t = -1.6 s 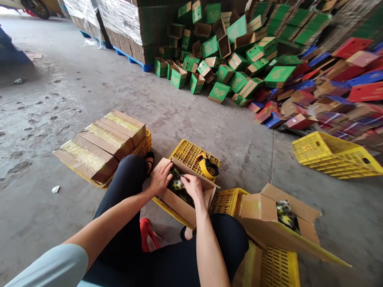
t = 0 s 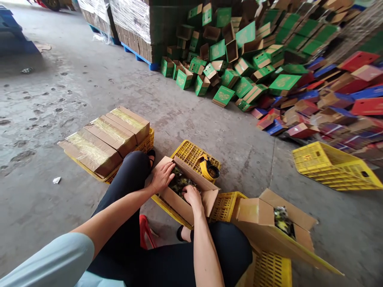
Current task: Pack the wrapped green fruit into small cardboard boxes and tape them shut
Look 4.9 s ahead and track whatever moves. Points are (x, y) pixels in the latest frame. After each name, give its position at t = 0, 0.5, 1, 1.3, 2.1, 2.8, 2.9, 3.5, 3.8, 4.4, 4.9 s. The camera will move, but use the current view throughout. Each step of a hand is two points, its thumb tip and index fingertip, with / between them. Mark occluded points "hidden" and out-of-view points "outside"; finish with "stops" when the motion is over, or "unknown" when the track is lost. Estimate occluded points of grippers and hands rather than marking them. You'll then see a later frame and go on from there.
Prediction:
small open cardboard box: (182, 191) (182, 193) (181, 192) (182, 192) (182, 193) (182, 191) (182, 191) (183, 193) (181, 192) (184, 190) (184, 184)
left hand: (173, 174)/(175, 164) (173, 174)/(175, 165) (173, 174)/(176, 165) (173, 174)/(176, 165) (174, 175)/(176, 164) (173, 175)/(176, 164) (174, 175)/(176, 164) (174, 174)/(177, 164) (171, 174)/(176, 163) (180, 173)/(186, 163) (185, 179)/(195, 172)
right hand: (184, 193)/(182, 192) (197, 190)/(192, 181) (196, 190)/(192, 189) (200, 189)/(196, 189) (193, 191)/(195, 190) (189, 187)/(193, 188) (188, 186)/(193, 185) (200, 192)/(196, 192) (197, 197)/(196, 190) (212, 189)/(209, 179) (213, 185)/(208, 184)

